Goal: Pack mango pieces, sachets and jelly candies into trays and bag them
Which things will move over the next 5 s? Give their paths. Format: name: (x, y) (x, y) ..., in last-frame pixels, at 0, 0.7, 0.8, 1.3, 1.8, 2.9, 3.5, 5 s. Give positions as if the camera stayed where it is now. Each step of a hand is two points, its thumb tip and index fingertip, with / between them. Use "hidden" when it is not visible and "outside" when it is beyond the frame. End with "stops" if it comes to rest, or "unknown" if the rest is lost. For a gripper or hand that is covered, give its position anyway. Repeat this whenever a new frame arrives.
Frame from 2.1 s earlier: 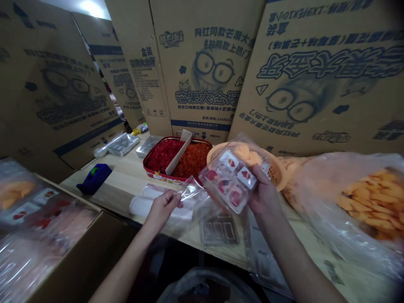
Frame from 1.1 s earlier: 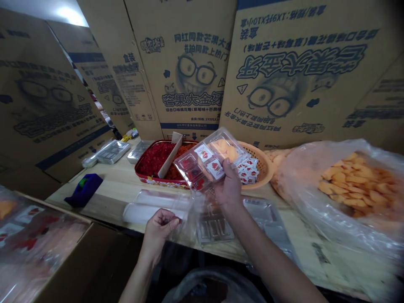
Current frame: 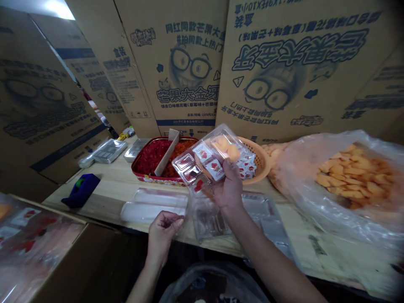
filled clear candy tray: (208, 160) (209, 158) (209, 159) (201, 158) (199, 166) (187, 198) (184, 224) outside
clear plastic bag: (194, 217) (195, 217) (195, 217) (194, 220) (185, 232) (183, 236) (183, 228) outside
left hand: (182, 219)/(176, 218) (181, 224)/(177, 222) (181, 223)/(176, 221) (183, 224)/(178, 221) (174, 217)/(171, 216) (174, 199)/(176, 195) (172, 196)/(176, 193) outside
right hand: (226, 159)/(226, 155) (226, 159)/(228, 156) (226, 159)/(229, 155) (224, 161)/(224, 159) (219, 168)/(221, 163) (198, 183)/(199, 165) (196, 181)/(200, 186) unknown

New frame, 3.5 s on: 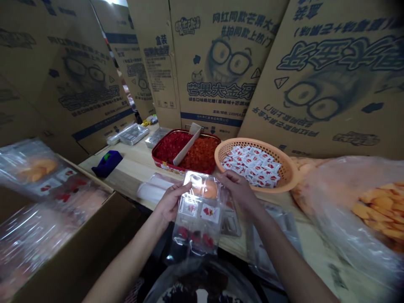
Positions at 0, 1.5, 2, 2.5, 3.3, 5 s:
filled clear candy tray: (199, 214) (49, 184) hidden hidden hidden hidden
clear plastic bag: (198, 217) (41, 180) hidden hidden hidden hidden
clear compartment tray: hidden hidden (274, 242) (277, 242) (284, 245) (281, 242)
left hand: (192, 185)/(195, 184) outside unknown

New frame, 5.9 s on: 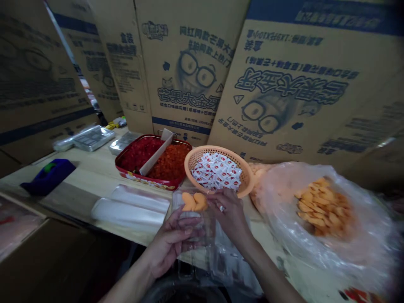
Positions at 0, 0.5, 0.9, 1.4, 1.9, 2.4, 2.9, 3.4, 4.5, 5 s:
clear compartment tray: (193, 226) (146, 212) (134, 207) (124, 197) (119, 191) (118, 188) (117, 188) (115, 183) (113, 185) (118, 191)
orange mango piece: (188, 201) (130, 196) (113, 193) (101, 186) (96, 183) (95, 182) (95, 180) (92, 177) (93, 177) (95, 183)
orange mango piece: (200, 201) (142, 191) (124, 186) (112, 179) (106, 176) (104, 175) (105, 173) (102, 170) (104, 170) (105, 175)
pair of red jelly candies: hidden hidden hidden hidden hidden hidden hidden hidden (113, 198) (112, 207)
red jelly candy: hidden hidden hidden hidden hidden hidden hidden hidden (125, 190) (133, 190)
left hand: (191, 231)/(186, 206) (126, 222)/(128, 202) (112, 211)/(112, 198) (106, 198)/(104, 191) (105, 192)/(101, 186) (105, 191)/(99, 185) (105, 189)/(99, 184) (106, 185)/(98, 180) (107, 187)/(98, 182) (105, 195)/(99, 187)
right hand: (211, 199)/(209, 199) (159, 160)/(156, 161) (134, 162)/(133, 164) (131, 164)/(132, 167) (134, 159)/(133, 160) (127, 172)/(126, 175) (150, 164)/(148, 161) (141, 153)/(140, 151) (128, 177)/(129, 178) (130, 179)/(133, 184)

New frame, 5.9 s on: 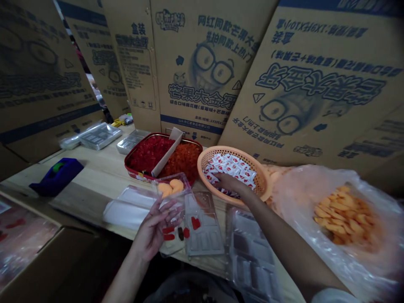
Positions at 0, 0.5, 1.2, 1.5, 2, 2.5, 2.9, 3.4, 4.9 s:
clear compartment tray: (177, 210) (195, 210) (195, 212) (191, 212) (182, 207) (175, 208) (159, 219) (149, 223) (183, 224)
orange mango piece: (165, 189) (183, 188) (182, 188) (178, 189) (168, 188) (159, 190) (146, 198) (136, 203) (173, 196)
orange mango piece: (177, 185) (195, 186) (191, 185) (190, 187) (178, 183) (170, 185) (158, 192) (148, 197) (184, 196)
dark jelly candy: (181, 233) (198, 233) (199, 233) (195, 235) (191, 226) (181, 229) (165, 244) (156, 247) (180, 254)
small red jelly candy: (186, 232) (203, 233) (205, 233) (200, 235) (196, 224) (186, 227) (171, 241) (162, 244) (186, 254)
pair of red jelly candies: (169, 233) (186, 231) (188, 231) (183, 233) (180, 227) (170, 230) (153, 246) (143, 250) (169, 249)
red jelly candy: (196, 223) (213, 224) (213, 225) (209, 226) (203, 214) (194, 216) (180, 230) (170, 233) (196, 248)
white and red sachet: hidden hidden (187, 202) (180, 209) (173, 206) (163, 209) (148, 220) (138, 224) (173, 221)
white and red sachet: hidden hidden (204, 205) (202, 199) (191, 191) (180, 198) (167, 210) (157, 212) (192, 220)
white and red sachet: hidden hidden hidden (213, 200) (206, 202) (224, 167) hidden hidden hidden
clear tray lid: (205, 226) (205, 226) (205, 226) (205, 226) (205, 226) (205, 226) (205, 226) (202, 224) (185, 223)
left hand: (168, 213)/(164, 197) (187, 211)/(183, 196) (190, 217)/(184, 194) (186, 220)/(180, 196) (181, 214)/(170, 193) (169, 218)/(162, 196) (153, 230)/(145, 204) (142, 235)/(135, 208) (161, 210)/(169, 200)
right hand: (215, 186)/(212, 182) (222, 170)/(228, 176) (193, 198)/(193, 198) (199, 192)/(197, 191) (196, 188)/(197, 186) (219, 170)/(218, 168) (193, 195)/(190, 191) (193, 194)/(191, 192) (190, 207)/(186, 203)

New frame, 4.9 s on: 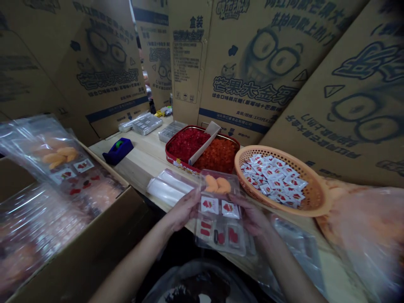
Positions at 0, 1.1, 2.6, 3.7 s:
clear compartment tray: (220, 211) (266, 181) (253, 157) (241, 167)
orange mango piece: (211, 183) (285, 157) (291, 143) (270, 149)
orange mango piece: (223, 186) (300, 168) (301, 156) (282, 160)
red jelly candy: (233, 236) (268, 206) hidden (244, 195)
white and red sachet: (210, 205) (264, 167) (259, 147) (244, 161)
white and red sachet: (230, 210) (285, 187) (271, 169) (261, 178)
clear tray lid: (220, 211) (288, 182) (280, 159) (254, 169)
clear plastic bag: hidden (210, 197) (219, 216) (198, 223)
left hand: (200, 193)/(206, 186) (208, 193)/(204, 185) (217, 214)/(211, 213) (206, 200)/(204, 201)
right hand: (229, 197)/(224, 193) (292, 179)/(291, 174) (289, 164)/(290, 158) (276, 172)/(275, 167)

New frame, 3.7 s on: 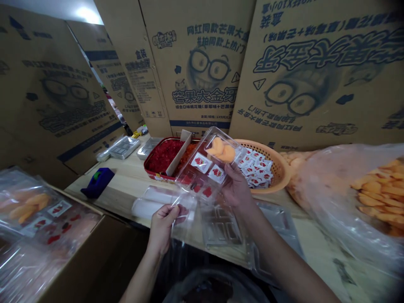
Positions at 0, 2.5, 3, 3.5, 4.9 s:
clear compartment tray: (209, 167) outside (33, 231) hidden hidden
orange mango piece: (217, 146) outside hidden hidden hidden
orange mango piece: (228, 153) outside hidden hidden hidden
white and red sachet: (201, 162) outside hidden hidden hidden
white and red sachet: (217, 173) (18, 220) hidden hidden hidden
clear tray lid: (209, 167) outside (33, 231) hidden hidden
clear plastic bag: (182, 231) outside (30, 224) hidden hidden
clear compartment tray: (275, 236) (275, 236) (275, 236) (289, 250) (325, 243)
left hand: (179, 207)/(180, 208) outside unknown

